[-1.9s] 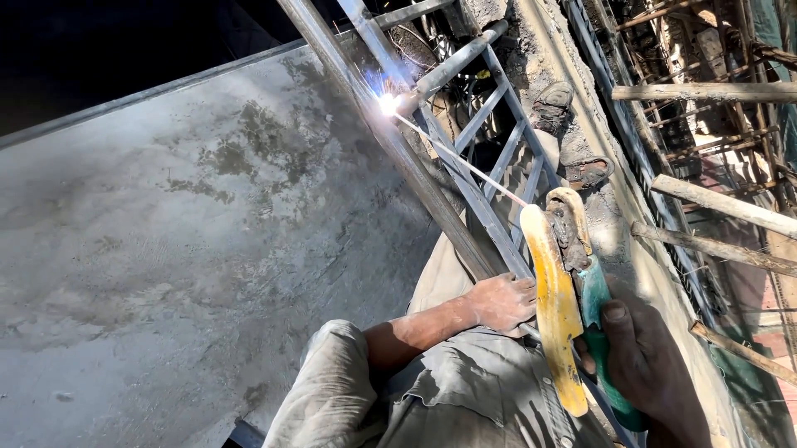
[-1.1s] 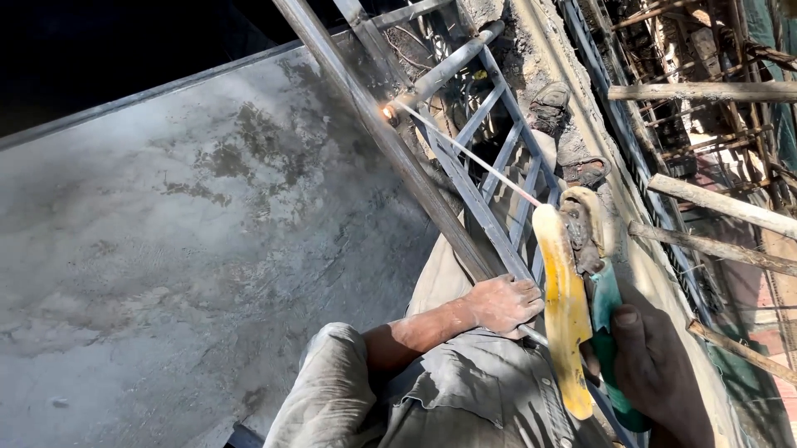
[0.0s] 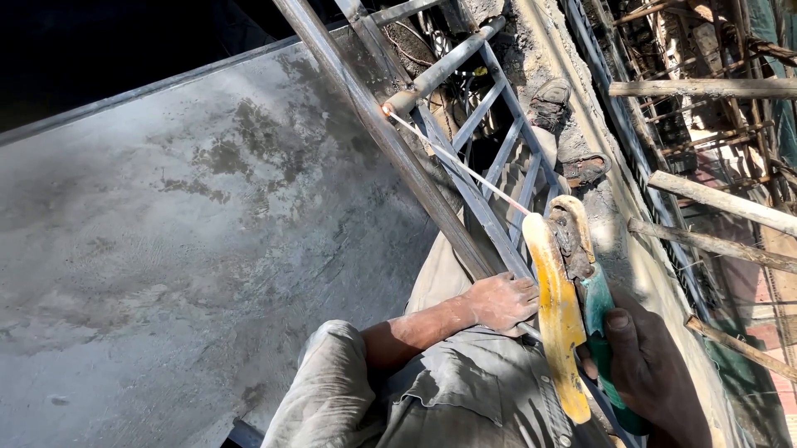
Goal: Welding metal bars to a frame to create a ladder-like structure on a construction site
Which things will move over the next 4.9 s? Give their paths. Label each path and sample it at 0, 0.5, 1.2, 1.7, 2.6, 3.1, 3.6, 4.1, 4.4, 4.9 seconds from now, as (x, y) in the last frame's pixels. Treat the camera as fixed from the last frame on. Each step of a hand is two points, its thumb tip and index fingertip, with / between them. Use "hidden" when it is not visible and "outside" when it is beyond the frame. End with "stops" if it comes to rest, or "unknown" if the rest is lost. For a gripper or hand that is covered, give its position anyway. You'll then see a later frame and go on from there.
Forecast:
yellow and green welding electrode holder: (578, 305) (594, 301) (580, 309) (575, 308) (572, 300) (578, 295) (623, 275) (614, 228) (601, 227) (598, 225)
left hand: (529, 331)/(535, 301) (538, 329)/(524, 312) (530, 340)/(518, 318) (529, 341)/(523, 318) (530, 341)/(521, 317) (530, 341)/(518, 318) (531, 332)/(515, 316) stops
right hand: (618, 309)/(569, 312) (639, 307)/(585, 313) (619, 312)/(566, 305) (614, 315)/(564, 308) (609, 303)/(570, 314) (617, 295)/(569, 291) (666, 275)/(624, 306) (649, 208)/(610, 244) (628, 208)/(615, 240) (622, 205)/(612, 241)

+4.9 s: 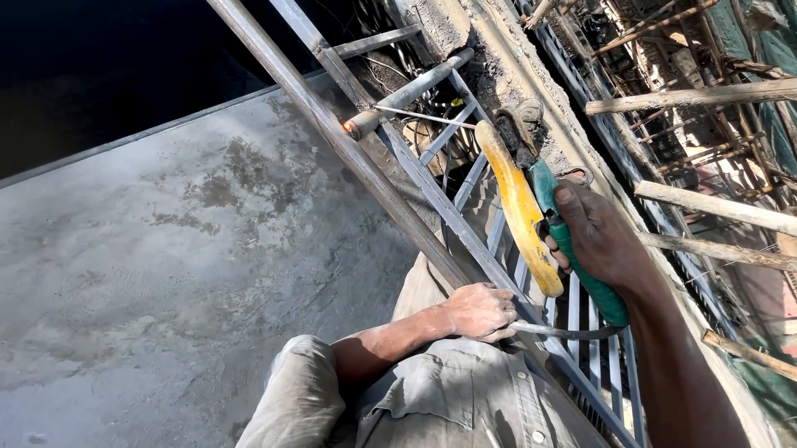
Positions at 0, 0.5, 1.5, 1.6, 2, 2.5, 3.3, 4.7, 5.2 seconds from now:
yellow and green welding electrode holder: (540, 212) (521, 234) (534, 236) (536, 232) (528, 242) (522, 243) (525, 240) (521, 235) (519, 236)
left hand: (516, 331)/(500, 319) (520, 333)/(502, 324) (539, 352)/(532, 344) (526, 344)/(520, 342) (535, 347)/(526, 340) (546, 358)/(523, 344) stops
right hand: (557, 188)/(558, 227) (540, 236)/(530, 232) (562, 211)/(557, 229) (563, 210)/(555, 200) (551, 214)/(537, 248) (545, 218)/(537, 253) (550, 220)/(552, 255) (553, 222)/(530, 233) (545, 221)/(531, 214)

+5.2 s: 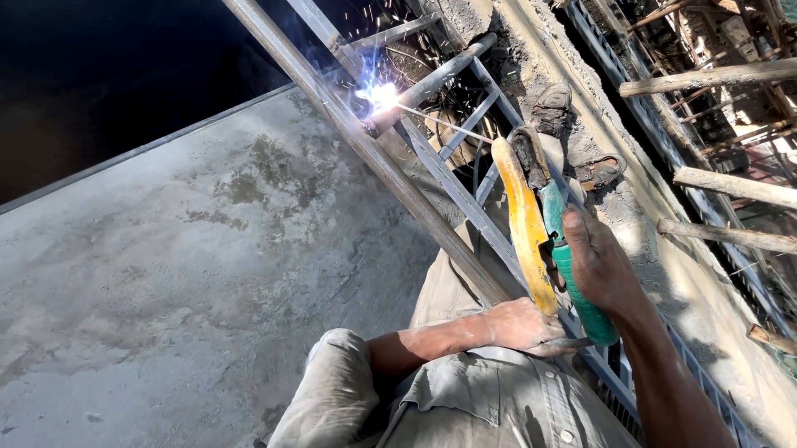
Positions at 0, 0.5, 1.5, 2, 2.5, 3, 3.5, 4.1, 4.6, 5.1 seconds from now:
left hand: (572, 350)/(550, 339) (571, 352)/(550, 340) (573, 351)/(551, 340) (575, 353)/(552, 340) (574, 352)/(552, 340) (567, 350)/(569, 343) (565, 351)/(576, 343) (564, 350)/(565, 343) stops
right hand: (573, 214)/(559, 206) (580, 212)/(556, 226) (578, 208)/(563, 245) (575, 209)/(560, 246) (577, 206)/(560, 220) (577, 204)/(579, 238) stops

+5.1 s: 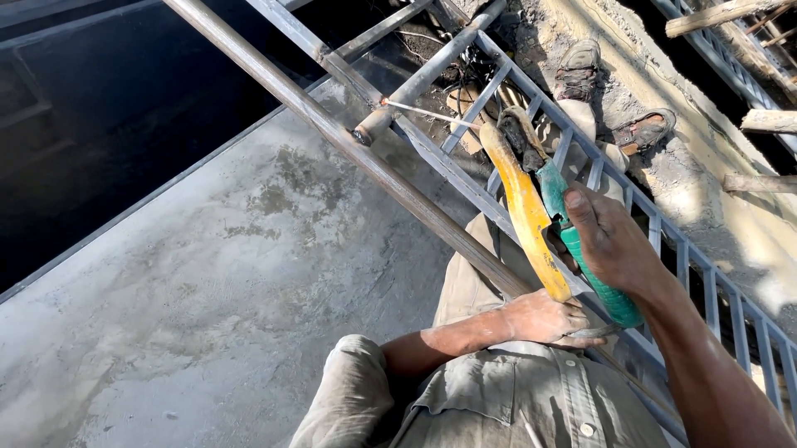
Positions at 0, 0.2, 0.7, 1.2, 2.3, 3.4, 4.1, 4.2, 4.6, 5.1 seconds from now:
yellow and green welding electrode holder: (549, 214) (546, 212) (544, 205) (550, 202) (541, 205) (546, 204) (549, 200) (549, 201) (558, 195) (549, 196)
left hand: (593, 339)/(592, 331) (593, 336)/(601, 332) (596, 343)/(583, 332) (598, 346)/(571, 333) (586, 332)/(595, 330) (587, 334)/(597, 333) (580, 327)/(603, 336) stops
right hand: (572, 195)/(582, 228) (568, 194)/(578, 228) (572, 191)/(549, 206) (586, 189)/(558, 186) (571, 187)/(543, 187) (569, 185)/(571, 222) (572, 180)/(577, 215) (570, 180)/(575, 214) (581, 177)/(592, 214) (571, 178)/(580, 214)

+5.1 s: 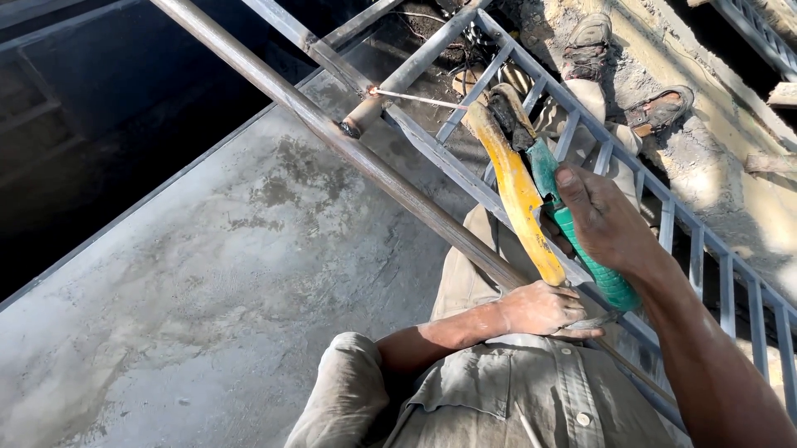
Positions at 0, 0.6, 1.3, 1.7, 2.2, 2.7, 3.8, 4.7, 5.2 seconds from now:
yellow and green welding electrode holder: (540, 193) (540, 193) (536, 189) (540, 194) (536, 193) (534, 191) (672, 242) (739, 351) (747, 357)
left hand: (584, 320)/(604, 329) (582, 319)/(606, 329) (589, 333)/(566, 321) (588, 332)/(573, 320) (588, 330)/(573, 317) (589, 331)/(567, 319) (591, 349)/(570, 330) (573, 296)/(538, 289) (536, 256)/(518, 254)
right hand: (562, 174)/(574, 210) (560, 171)/(572, 207) (565, 165)/(548, 198) (568, 170)/(556, 205) (558, 170)/(546, 202) (561, 166)/(545, 197) (723, 245)/(689, 221) outside/(721, 345) outside/(734, 335)

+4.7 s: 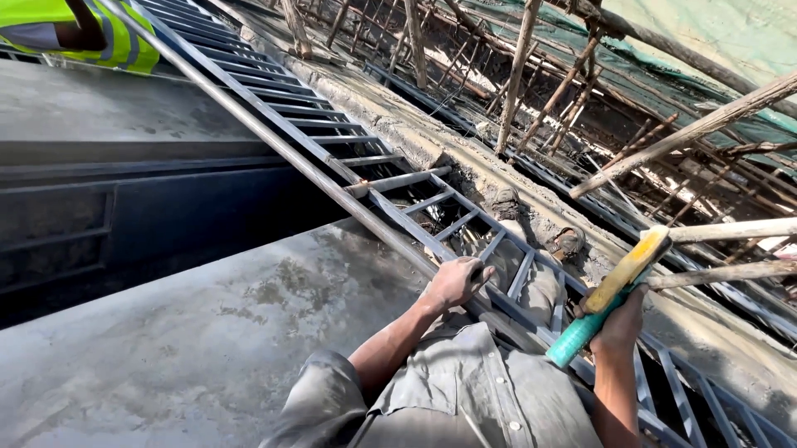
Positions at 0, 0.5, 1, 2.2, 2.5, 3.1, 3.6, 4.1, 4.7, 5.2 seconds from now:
yellow and green welding electrode holder: (613, 295) (615, 291) (601, 240) (448, 159) (448, 165) (448, 175) (443, 173) (465, 177) (448, 166) (452, 174)
left hand: (494, 269)/(474, 279) (467, 250)/(458, 259) (476, 264)/(450, 273) (474, 233)/(475, 256) (471, 231)/(474, 252) (475, 237)/(478, 254) (480, 245)/(482, 255) (479, 238)/(485, 255) (467, 224)/(473, 244) (471, 226)/(474, 246)
right hand: (651, 286)/(599, 291) (643, 279)/(603, 280) (643, 231)/(595, 234) (446, 135)/(456, 151) (448, 147)/(461, 168) (447, 156)/(458, 179) (443, 157)/(451, 177) (465, 157)/(467, 178) (449, 149)/(459, 170) (449, 156)/(466, 176)

